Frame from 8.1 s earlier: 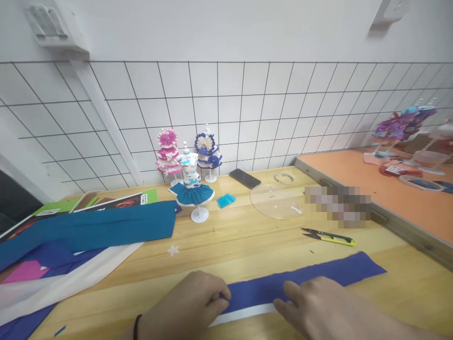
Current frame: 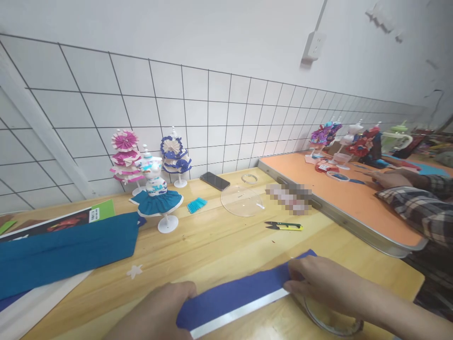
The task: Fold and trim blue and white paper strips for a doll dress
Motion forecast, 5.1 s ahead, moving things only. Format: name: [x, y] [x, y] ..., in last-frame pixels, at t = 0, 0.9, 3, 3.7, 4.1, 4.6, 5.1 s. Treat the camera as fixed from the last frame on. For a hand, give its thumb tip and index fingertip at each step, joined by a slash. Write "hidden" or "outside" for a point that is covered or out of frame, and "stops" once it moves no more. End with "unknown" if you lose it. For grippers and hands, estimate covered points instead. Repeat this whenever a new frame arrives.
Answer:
long dark blue paper strip: [237, 294] [201, 298] [232, 290] [229, 291] [233, 284] [238, 279] [236, 279]
narrow white strip: [239, 312] [195, 319] [280, 288] [294, 280] [304, 276] stops
left hand: [170, 338]/[196, 305] [248, 330]/[258, 317] [267, 293]/[270, 296] [292, 327]/[285, 279] [319, 322]/[302, 270] [322, 309]/[306, 268] [320, 309]/[307, 268]
right hand: [293, 282]/[298, 289] [290, 294]/[293, 301] [325, 261]/[328, 272] [332, 263]/[335, 271] [329, 273]/[338, 287] [325, 261]/[329, 271] [332, 272]/[335, 281]

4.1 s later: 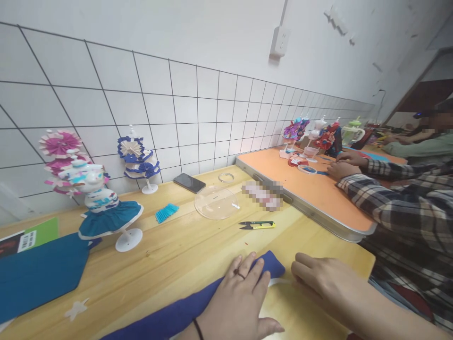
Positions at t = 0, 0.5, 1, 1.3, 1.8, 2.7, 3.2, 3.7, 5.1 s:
long dark blue paper strip: [198, 305] [205, 297] [204, 297] [204, 297] [204, 296] [263, 263] [208, 290] [210, 287] [210, 286]
narrow white strip: [273, 281] [277, 279] [277, 278] [277, 277] [279, 272] [259, 284] [282, 268] stops
left hand: [285, 334]/[271, 274] [288, 318]/[276, 271] [287, 317]/[277, 271] [287, 319]/[276, 270] [286, 319]/[284, 271] [254, 286]/[260, 266] [286, 297]/[289, 268] [286, 296]/[287, 269] [283, 295]/[282, 269]
right hand: [297, 274]/[305, 287] [294, 260]/[297, 270] [300, 271]/[302, 280] [299, 265]/[303, 276] [299, 261]/[296, 268] [299, 260]/[297, 269] [300, 257]/[297, 264] [296, 257]/[294, 264] [290, 255]/[292, 263]

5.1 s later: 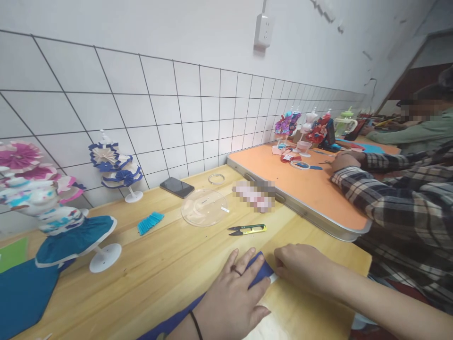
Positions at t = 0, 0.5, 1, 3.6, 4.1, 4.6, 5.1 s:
long dark blue paper strip: [191, 309] [164, 330] [188, 315] outside outside outside outside
narrow white strip: [273, 278] [252, 298] outside outside outside outside outside
left hand: [272, 315]/[272, 282] outside/[243, 307] outside outside unknown

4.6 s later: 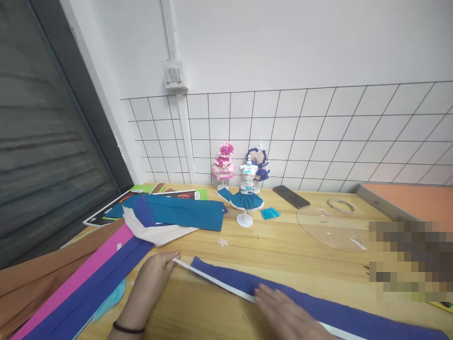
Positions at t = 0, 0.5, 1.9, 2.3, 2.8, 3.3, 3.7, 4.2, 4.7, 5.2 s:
long dark blue paper strip: [281, 295] [262, 288] [272, 290] stops
narrow white strip: [244, 296] [255, 301] [211, 285] [206, 283] [199, 281] [200, 284] [197, 270] [198, 272] stops
left hand: [176, 257]/[181, 253] [160, 261]/[168, 243] [173, 249]/[173, 238] [195, 285]/[204, 255] [191, 260]/[185, 277] [201, 271]/[197, 287] [188, 253]/[188, 272] [191, 266]/[192, 275] [190, 266]/[189, 277] [187, 267]/[187, 281]

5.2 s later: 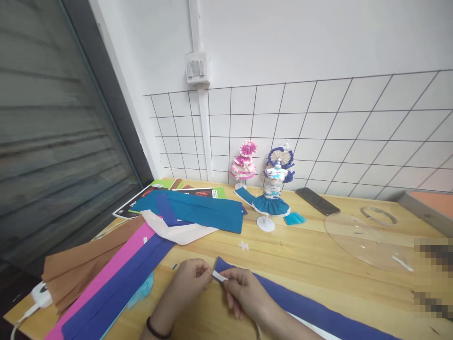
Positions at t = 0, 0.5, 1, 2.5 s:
narrow white strip: [220, 277] [220, 279] [222, 282] [229, 286]
left hand: [212, 269]/[212, 283] [216, 268]/[210, 282] [210, 267]/[205, 279] [203, 267]/[200, 272]
right hand: [220, 282]/[213, 286] [219, 285]/[214, 288] [231, 294]/[220, 280] [241, 303]/[232, 295]

